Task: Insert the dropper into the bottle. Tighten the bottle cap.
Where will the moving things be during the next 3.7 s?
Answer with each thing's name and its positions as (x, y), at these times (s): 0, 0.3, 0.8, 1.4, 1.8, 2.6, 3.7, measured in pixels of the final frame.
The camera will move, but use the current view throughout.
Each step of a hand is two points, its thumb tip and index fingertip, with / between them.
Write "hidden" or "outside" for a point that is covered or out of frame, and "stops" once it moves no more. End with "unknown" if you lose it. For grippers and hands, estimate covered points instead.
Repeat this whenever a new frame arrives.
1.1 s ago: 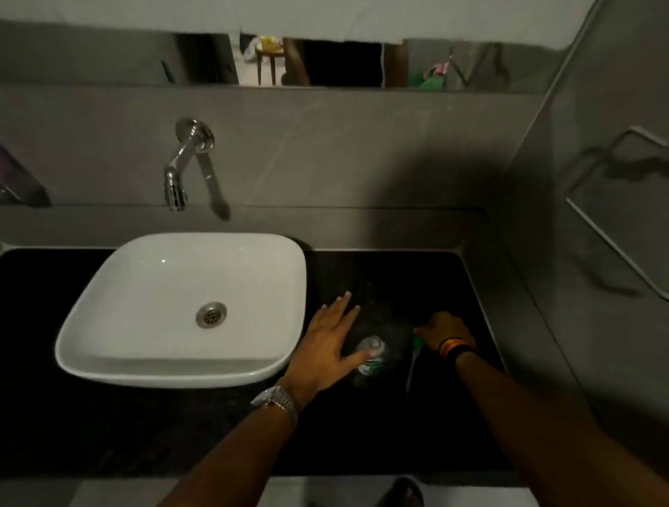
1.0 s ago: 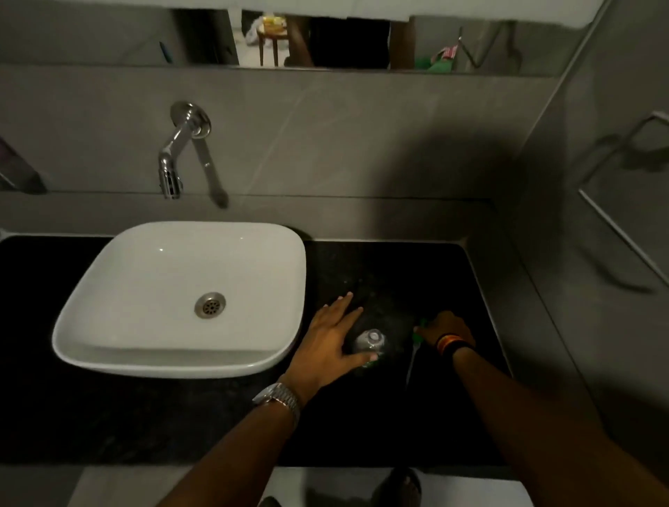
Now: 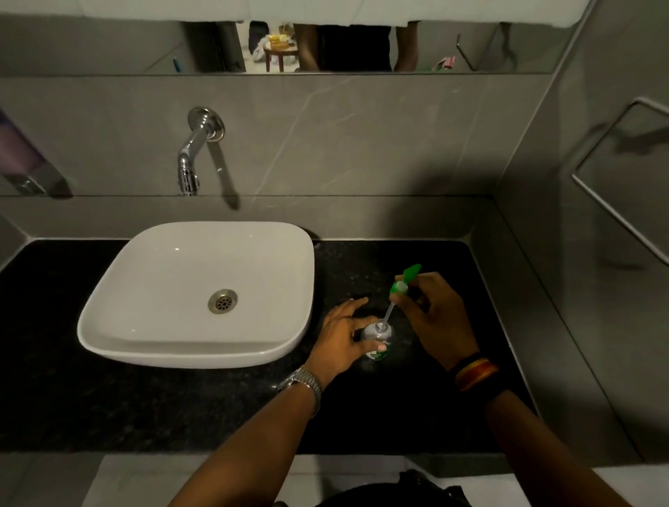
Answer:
green pump cap with dip tube: (400, 286) (385, 317) (383, 320) (382, 318) (386, 317) (381, 322) (381, 321)
right hand: (395, 295)/(399, 283) (380, 330)/(382, 320) (380, 332)/(383, 319) (372, 332)/(389, 317) (371, 327)/(387, 318) (374, 333)/(377, 317) (385, 316)/(374, 306)

